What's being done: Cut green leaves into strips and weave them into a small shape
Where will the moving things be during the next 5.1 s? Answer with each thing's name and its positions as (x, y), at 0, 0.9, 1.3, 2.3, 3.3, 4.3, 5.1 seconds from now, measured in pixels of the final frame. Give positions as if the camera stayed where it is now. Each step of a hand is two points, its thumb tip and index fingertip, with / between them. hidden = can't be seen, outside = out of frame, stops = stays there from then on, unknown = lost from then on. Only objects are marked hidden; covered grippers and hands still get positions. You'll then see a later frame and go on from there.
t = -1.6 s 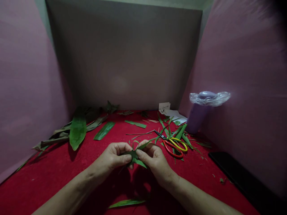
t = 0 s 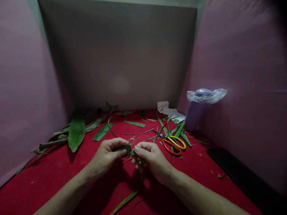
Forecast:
woven green leaf shape with trailing strips: (128, 150) (127, 150) (128, 154) (126, 152) (125, 155) (127, 162) (129, 165)
left hand: (129, 151)/(130, 147) (126, 152)/(124, 145) (130, 156)/(128, 152) (127, 155)/(127, 147) (125, 157)/(129, 142) (127, 166)/(127, 157) (128, 170)/(129, 163)
right hand: (136, 146)/(135, 155) (132, 169)/(122, 152) (132, 171)/(122, 153) (137, 161)/(132, 158) (132, 159)/(134, 160) (132, 158)/(133, 160) (137, 150)/(135, 150)

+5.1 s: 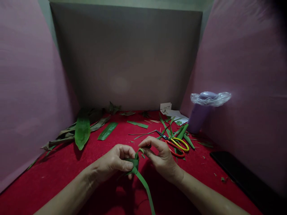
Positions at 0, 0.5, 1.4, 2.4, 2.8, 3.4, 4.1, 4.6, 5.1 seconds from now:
woven green leaf shape with trailing strips: (135, 164) (132, 155) (137, 166) (136, 162) (136, 162) (135, 163) (133, 164) (135, 164) (135, 164)
left hand: (134, 169)/(135, 162) (131, 158)/(132, 153) (136, 170)/(137, 167) (136, 166)/(137, 165) (136, 165)/(136, 162) (134, 166)/(134, 163) (132, 168)/(132, 164) (135, 167)/(136, 165) (134, 167)/(134, 163)
right hand: (142, 150)/(140, 150) (144, 144)/(144, 145) (144, 153)/(138, 154) (138, 154)/(136, 152) (138, 152)/(140, 152) (147, 135)/(145, 147) (147, 145)/(147, 152) (141, 154)/(143, 153) (139, 156)/(141, 155)

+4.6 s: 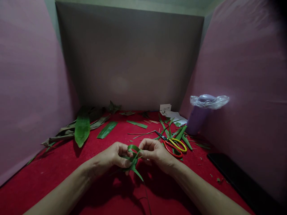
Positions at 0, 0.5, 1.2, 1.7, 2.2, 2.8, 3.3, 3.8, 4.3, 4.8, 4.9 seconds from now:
woven green leaf shape with trailing strips: (133, 162) (134, 162) (132, 168) (132, 168) (133, 169) (132, 160) (131, 155) (132, 153) stops
left hand: (133, 165)/(135, 163) (133, 165)/(133, 161) (129, 173)/(133, 170) (129, 172)/(134, 169) (130, 173)/(134, 166) (131, 164)/(133, 160) (129, 159)/(133, 153) (131, 156)/(137, 151) (132, 158)/(138, 153) (131, 155)/(134, 150) (132, 155)/(135, 150)
right hand: (139, 153)/(141, 151) (138, 154)/(140, 154) (141, 165)/(133, 153) (141, 169)/(137, 157) (142, 168)/(139, 159) (140, 160)/(136, 150) (144, 143)/(145, 146) (144, 145)/(144, 149) (139, 154)/(136, 148) (140, 150)/(140, 147) (140, 149)/(140, 148)

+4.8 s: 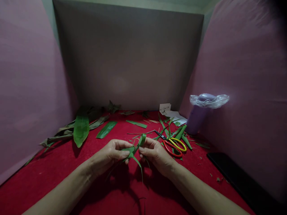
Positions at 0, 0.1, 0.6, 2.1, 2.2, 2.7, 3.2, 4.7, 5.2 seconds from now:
woven green leaf shape with trailing strips: (131, 152) (131, 152) (132, 152) (129, 146) (129, 145) (132, 148) (138, 155) (132, 148) (133, 151)
left hand: (130, 155)/(133, 150) (131, 155)/(134, 150) (132, 156)/(134, 151) (131, 149)/(134, 142) (130, 148)/(133, 141) (134, 150)/(137, 144) (137, 157)/(143, 155) (134, 151)/(136, 142) (135, 154)/(138, 145)
right hand: (139, 150)/(139, 147) (139, 149)/(139, 148) (140, 147)/(141, 148) (145, 136)/(142, 139) (144, 136)/(141, 138) (144, 138)/(139, 140) (146, 141)/(142, 146) (142, 143)/(136, 143) (142, 144)/(134, 143)

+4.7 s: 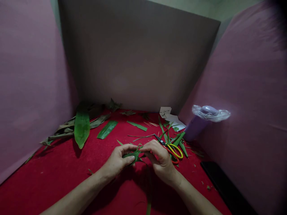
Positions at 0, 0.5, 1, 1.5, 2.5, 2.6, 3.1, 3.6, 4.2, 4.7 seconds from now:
woven green leaf shape with trailing strips: (135, 156) (137, 159) (138, 162) (137, 160) (132, 146) (130, 143) (130, 142) (135, 150) (133, 149) (137, 153)
left hand: (138, 158)/(139, 148) (139, 162)/(141, 153) (138, 165)/(140, 158) (138, 162)/(141, 148) (131, 147)/(131, 135) (129, 145)/(129, 135) (130, 144)/(130, 140) (135, 153)/(135, 144) (134, 150)/(134, 142) (139, 155)/(137, 150)
right hand: (146, 152)/(141, 153) (146, 153)/(138, 152) (147, 152)/(140, 151) (147, 151)/(138, 147) (140, 155)/(143, 158) (140, 156)/(143, 160) (144, 152)/(143, 153) (141, 155)/(142, 159) (141, 157)/(143, 161) (140, 154)/(142, 157)

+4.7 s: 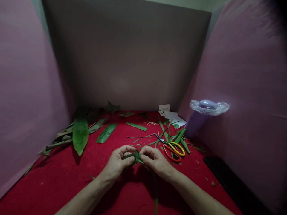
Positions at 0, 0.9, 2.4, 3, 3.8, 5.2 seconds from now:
left hand: (139, 158)/(136, 152) (137, 157)/(135, 153) (137, 155)/(136, 157) (138, 157)/(135, 157) (137, 158)/(135, 160) (141, 161)/(137, 161)

